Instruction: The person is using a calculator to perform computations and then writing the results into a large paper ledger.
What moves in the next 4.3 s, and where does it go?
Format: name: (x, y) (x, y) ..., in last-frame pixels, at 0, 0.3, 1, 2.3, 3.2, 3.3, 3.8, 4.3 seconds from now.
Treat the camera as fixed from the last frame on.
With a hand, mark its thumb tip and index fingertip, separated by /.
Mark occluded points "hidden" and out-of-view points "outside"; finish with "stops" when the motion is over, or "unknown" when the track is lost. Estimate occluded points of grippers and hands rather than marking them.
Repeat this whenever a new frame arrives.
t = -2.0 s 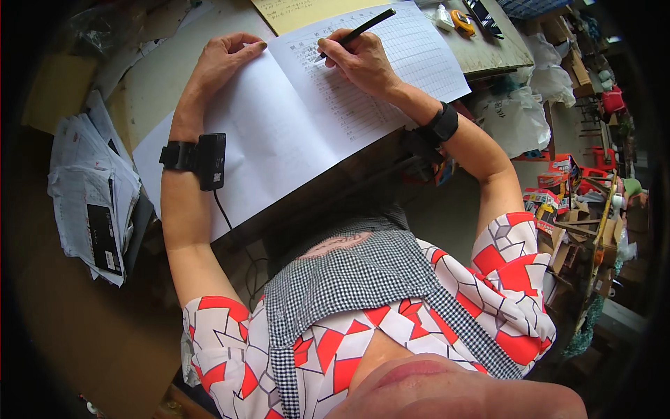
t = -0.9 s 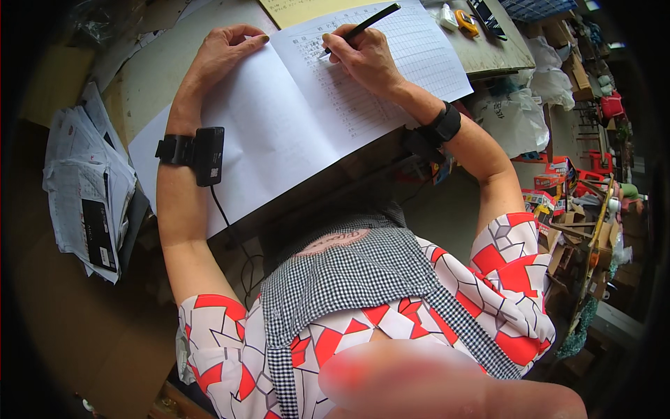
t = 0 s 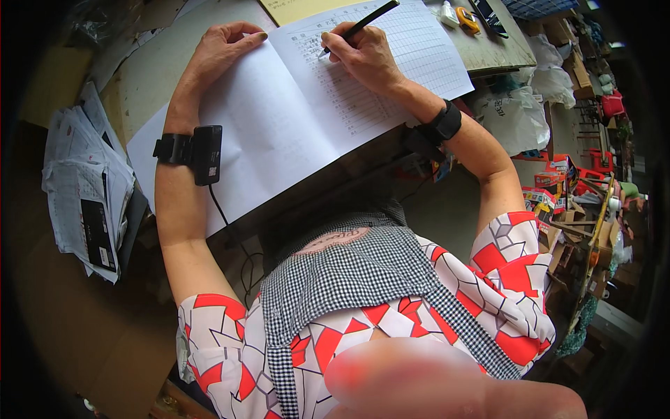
black pen: (360, 25) (359, 26) (372, 10) (388, 7) (378, 8) (380, 9) (373, 8) (374, 10)
right hand: (325, 36)/(323, 43) (324, 37)/(324, 45) (346, 14)/(342, 21) (357, 8)/(352, 19) (350, 11)/(347, 21) stops

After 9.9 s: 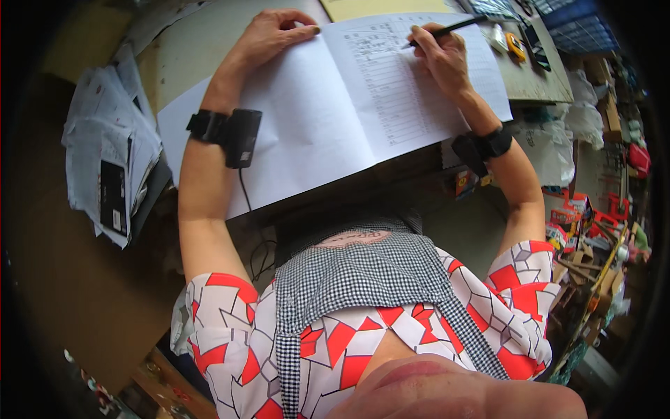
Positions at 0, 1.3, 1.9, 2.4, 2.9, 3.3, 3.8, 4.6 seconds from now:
black pen: (445, 30) (440, 33) (436, 33) (436, 34) stops

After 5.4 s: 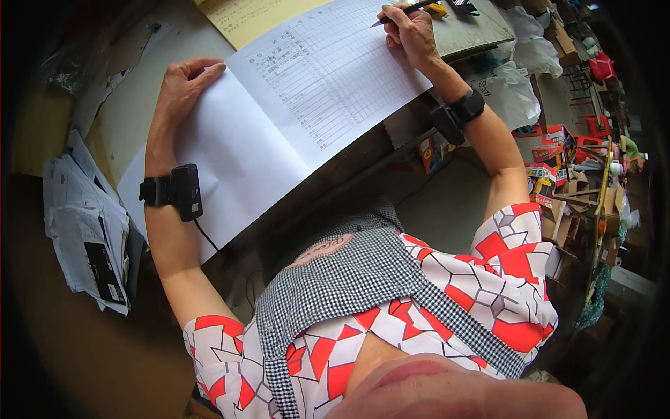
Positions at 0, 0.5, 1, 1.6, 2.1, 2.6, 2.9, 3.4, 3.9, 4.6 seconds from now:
black pen: (406, 10) (409, 0) (422, 8) outside (409, 7) (394, 11) outside outside outside outside
large white paper ledger: (278, 117) (266, 110) (250, 123) (236, 131) stops
left hand: (218, 69)/(220, 66) (200, 77)/(203, 74) (179, 80)/(182, 76) (167, 94)/(171, 94) (163, 88)/(168, 85) (170, 87)/(178, 80) stops
right hand: (385, 8)/(381, 21) outside/(379, 9) (396, 3)/(389, 13) outside/(364, 10) (377, 4)/(371, 12) (359, 13)/(353, 23) outside/(352, 8) (349, 2)/(347, 9) (346, 3)/(344, 10) outside/(342, 8)

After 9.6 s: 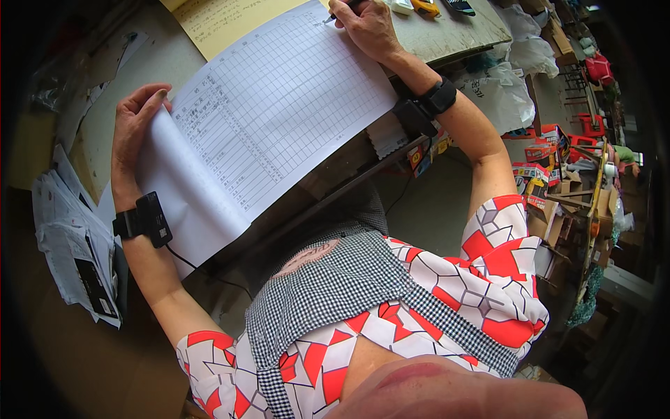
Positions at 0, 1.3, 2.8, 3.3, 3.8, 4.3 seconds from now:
black pen: (349, 5) (365, 2) stops
left hand: (163, 94)/(170, 88) (177, 89)/(180, 81) (171, 92)/(177, 87) stops

